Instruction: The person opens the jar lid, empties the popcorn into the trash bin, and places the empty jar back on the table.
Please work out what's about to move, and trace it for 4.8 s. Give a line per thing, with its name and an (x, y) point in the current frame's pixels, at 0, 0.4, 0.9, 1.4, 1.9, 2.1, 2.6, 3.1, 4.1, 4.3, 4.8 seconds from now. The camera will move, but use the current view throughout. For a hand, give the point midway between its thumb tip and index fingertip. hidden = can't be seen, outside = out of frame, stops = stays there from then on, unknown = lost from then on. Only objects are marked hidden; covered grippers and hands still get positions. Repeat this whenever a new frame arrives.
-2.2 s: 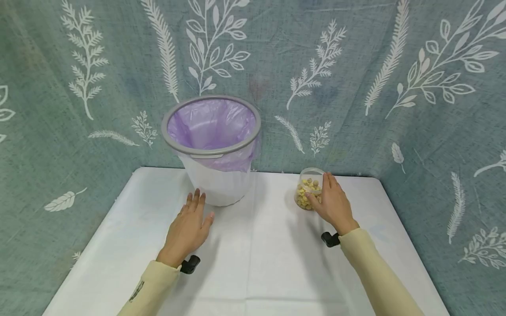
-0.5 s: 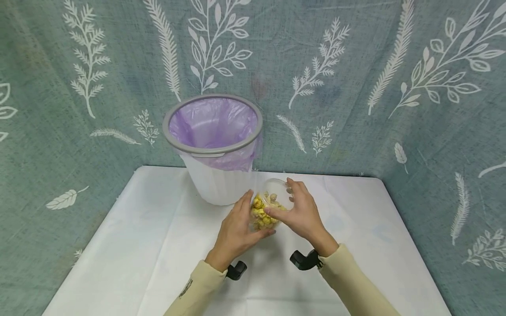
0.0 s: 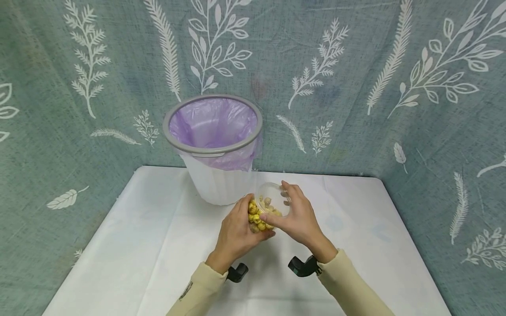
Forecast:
clear plastic jar: (265, 211) (264, 216) (262, 216) (260, 211) (260, 216) (259, 219) (258, 216) (257, 210) (254, 208) (254, 207) (258, 216)
clear round jar lid: (272, 197) (275, 206) (270, 204) (270, 198) (270, 203) (268, 206) (265, 201) (265, 195) (261, 195) (262, 194) (266, 202)
yellow popcorn: (262, 215) (261, 220) (259, 219) (257, 215) (257, 219) (257, 222) (256, 219) (254, 214) (252, 211) (252, 211) (255, 219)

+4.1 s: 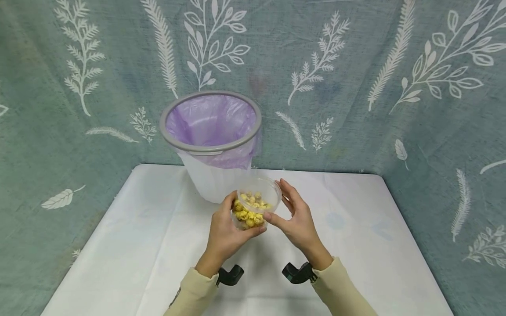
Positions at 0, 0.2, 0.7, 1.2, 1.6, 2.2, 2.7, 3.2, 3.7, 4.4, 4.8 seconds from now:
clear plastic jar: (253, 207) (253, 207) (257, 215) (261, 224) (261, 229) (256, 226) (247, 226) (242, 225) (236, 224) (218, 219) (185, 200)
clear round jar lid: (259, 194) (261, 193) (264, 201) (265, 210) (266, 210) (298, 186) (314, 202) (309, 212) (302, 214) stops
yellow popcorn: (251, 211) (251, 210) (254, 218) (258, 228) (260, 232) (253, 228) (245, 228) (240, 226) (235, 227) (217, 222) (184, 204)
left hand: (245, 210) (244, 209) (250, 216) (250, 225) (251, 228) (243, 226) (236, 226) (231, 225) (225, 225) (206, 221) (173, 202)
right hand: (263, 194) (259, 194) (261, 199) (263, 207) (264, 208) (295, 186) (308, 195) (305, 207) (302, 192) (259, 125) (242, 123)

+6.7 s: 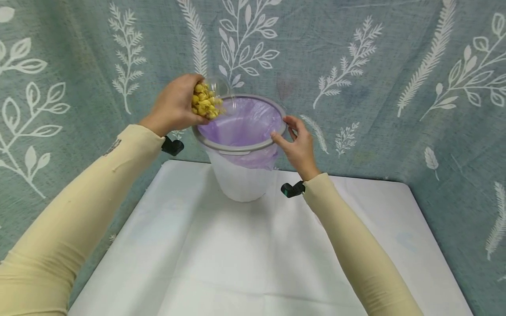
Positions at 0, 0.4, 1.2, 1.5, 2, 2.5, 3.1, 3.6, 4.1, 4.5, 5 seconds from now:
clear plastic jar: (210, 99) (213, 101) (217, 104) (217, 106) (220, 109) (221, 109) (224, 111) (225, 111) stops
yellow popcorn: (206, 103) (213, 106) (217, 109) (217, 111) (220, 114) (218, 114) (223, 114) (224, 114) (225, 116) stops
left hand: (199, 101) (202, 100) (203, 103) (205, 105) (205, 105) (206, 105) (207, 102) (208, 100) (211, 100) stops

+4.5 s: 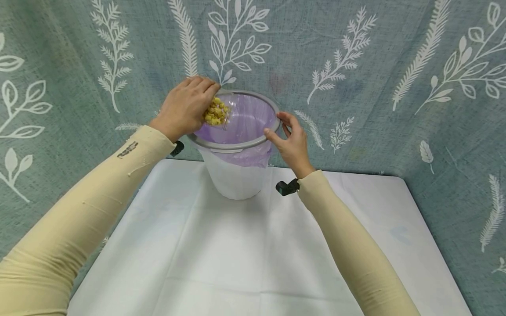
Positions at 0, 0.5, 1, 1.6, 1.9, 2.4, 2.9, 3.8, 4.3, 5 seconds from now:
clear plastic jar: (217, 109) (219, 109) (221, 109) (223, 110) (224, 110) (226, 110) (228, 111) (234, 111) (236, 112) (238, 112)
yellow popcorn: (216, 112) (218, 114) (218, 114) (219, 115) (220, 117) (222, 117) (222, 120) (225, 119) (227, 121) (232, 126)
left hand: (201, 98) (202, 99) (204, 99) (207, 99) (208, 98) (209, 97) (210, 97) (215, 96) (217, 97) (220, 96)

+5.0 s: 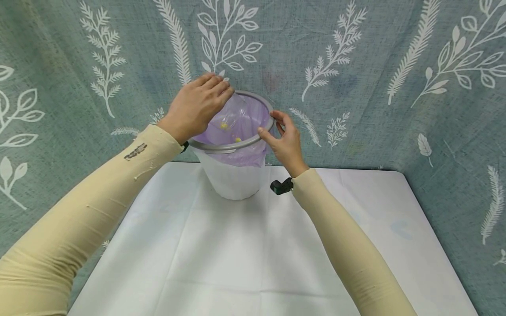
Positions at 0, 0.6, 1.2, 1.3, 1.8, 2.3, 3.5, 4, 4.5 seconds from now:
clear plastic jar: (230, 112) (228, 113) (224, 108) (224, 107) (216, 99) (209, 97) (209, 122) (239, 201) (262, 251)
left hand: (211, 97) (210, 98) (207, 106) (208, 106) (206, 102) (203, 102) (203, 128) (228, 208) (251, 254)

